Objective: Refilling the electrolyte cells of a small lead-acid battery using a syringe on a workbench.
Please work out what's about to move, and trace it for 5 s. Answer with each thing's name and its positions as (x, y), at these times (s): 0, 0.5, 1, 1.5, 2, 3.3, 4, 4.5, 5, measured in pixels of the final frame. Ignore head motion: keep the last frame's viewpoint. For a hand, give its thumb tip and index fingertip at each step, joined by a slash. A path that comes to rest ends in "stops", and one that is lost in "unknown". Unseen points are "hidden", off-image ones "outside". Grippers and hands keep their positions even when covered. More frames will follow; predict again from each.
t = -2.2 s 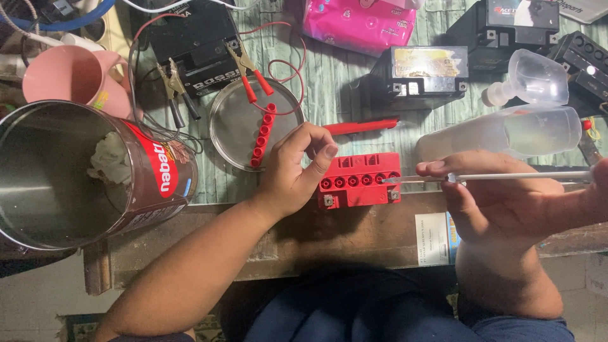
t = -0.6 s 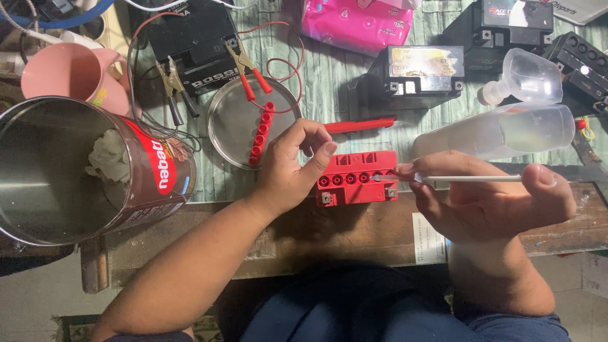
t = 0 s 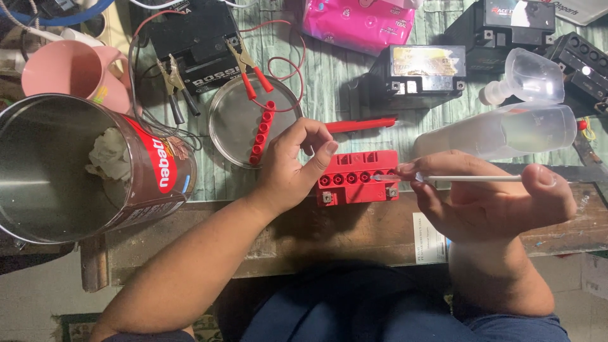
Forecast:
right hand: (434, 180)/(468, 185) (416, 183)/(512, 184) (419, 181)/(511, 184) (420, 183)/(509, 182) (421, 186)/(504, 183) (419, 184)/(493, 182) (420, 182)/(488, 181) (423, 182)/(487, 179) (427, 182)/(483, 178)

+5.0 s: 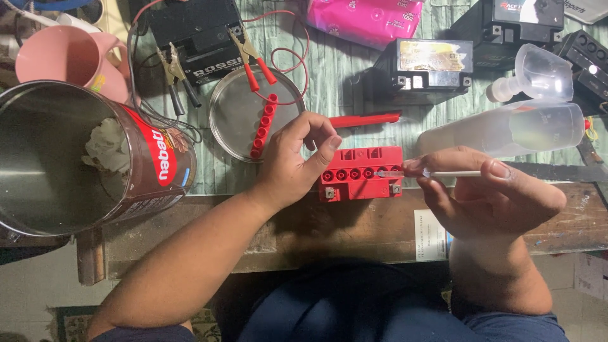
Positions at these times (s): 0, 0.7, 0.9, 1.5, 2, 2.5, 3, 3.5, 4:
right hand: (433, 179)/(494, 176) (431, 180)/(479, 162) (428, 179)/(479, 163) (425, 178)/(467, 168) (424, 180)/(460, 168) (426, 180)/(457, 170) (427, 180)/(449, 169) (424, 179)/(445, 173) (417, 185)/(429, 173)

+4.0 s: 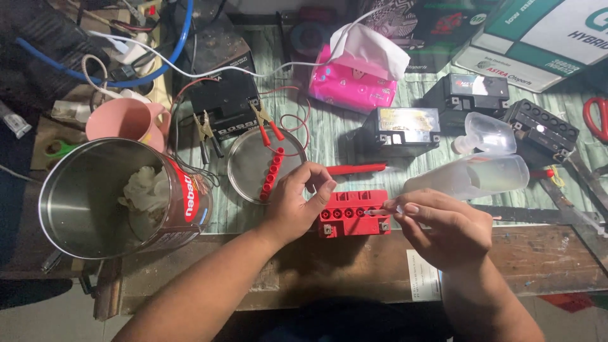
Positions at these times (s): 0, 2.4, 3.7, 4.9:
thin syringe with white plunger: (395, 210) (573, 186) (585, 179) (538, 158)
left hand: (333, 184)/(328, 183) (326, 186)/(319, 184) (337, 194)/(327, 189) (536, 166)/(545, 140)
right hand: (394, 217)/(401, 207) outside outside (514, 167)/(559, 146)

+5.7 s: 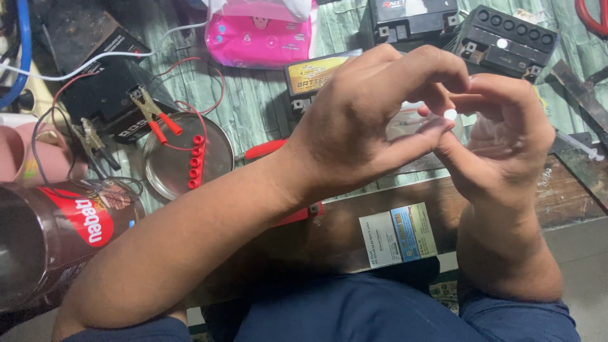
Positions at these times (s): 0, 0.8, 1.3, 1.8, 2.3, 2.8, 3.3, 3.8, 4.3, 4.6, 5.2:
thin syringe with white plunger: (447, 115) (445, 114) (447, 111) (449, 111) (442, 114) (440, 115) (439, 113) (437, 112) (435, 110) (435, 110) (440, 109)
left hand: (446, 115)/(459, 92) (435, 120)/(454, 95) (443, 115)/(455, 95) (449, 112)/(458, 92) (463, 116)/(462, 94) (470, 119)/(469, 93) (473, 115)/(475, 91) (485, 113)/(487, 84) (508, 108)/(498, 74) (514, 103)/(512, 65) (525, 103)/(526, 61)
right hand: (430, 124)/(470, 82) (434, 128)/(471, 84) (430, 126)/(454, 99) (429, 130)/(448, 102) (432, 130)/(462, 109) (429, 129)/(448, 106) (429, 126)/(442, 94) (427, 123)/(437, 106) stops

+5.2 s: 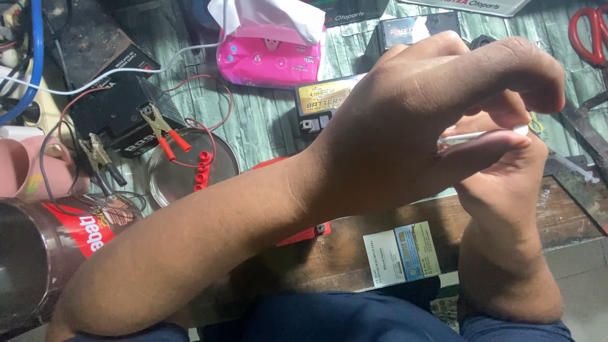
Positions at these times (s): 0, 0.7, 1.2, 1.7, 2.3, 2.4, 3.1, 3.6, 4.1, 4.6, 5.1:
thin syringe with white plunger: (452, 141) (449, 138) (490, 123) (437, 217) (365, 214) (365, 212) (353, 220) (346, 221) (346, 220) (351, 217) (342, 223)
left hand: (540, 143)/(542, 108) (399, 167)/(393, 120) (222, 219)/(213, 205) (249, 279)/(231, 204) (259, 251)/(243, 204) stops
right hand: (434, 146)/(441, 132) (436, 147)/(454, 135) (513, 125)/(501, 118) (448, 265)/(442, 217) (368, 207)/(415, 225) (371, 205)/(409, 224) (360, 218)/(398, 243) (349, 220)/(376, 214) (346, 213)/(395, 229) (340, 220)/(351, 204) (339, 220)/(371, 222)

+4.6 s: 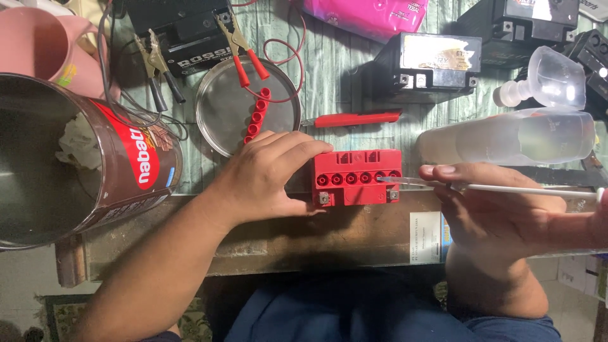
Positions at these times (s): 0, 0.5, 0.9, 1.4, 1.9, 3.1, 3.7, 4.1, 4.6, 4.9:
right hand: (438, 188)/(463, 173) (430, 188)/(519, 192) (431, 190)/(436, 179) (436, 192)/(437, 181) (498, 200)/(449, 189) (490, 202)/(484, 198) (448, 195)/(547, 214) (449, 197)/(550, 215) (447, 196)/(535, 205) (447, 194)/(477, 180)

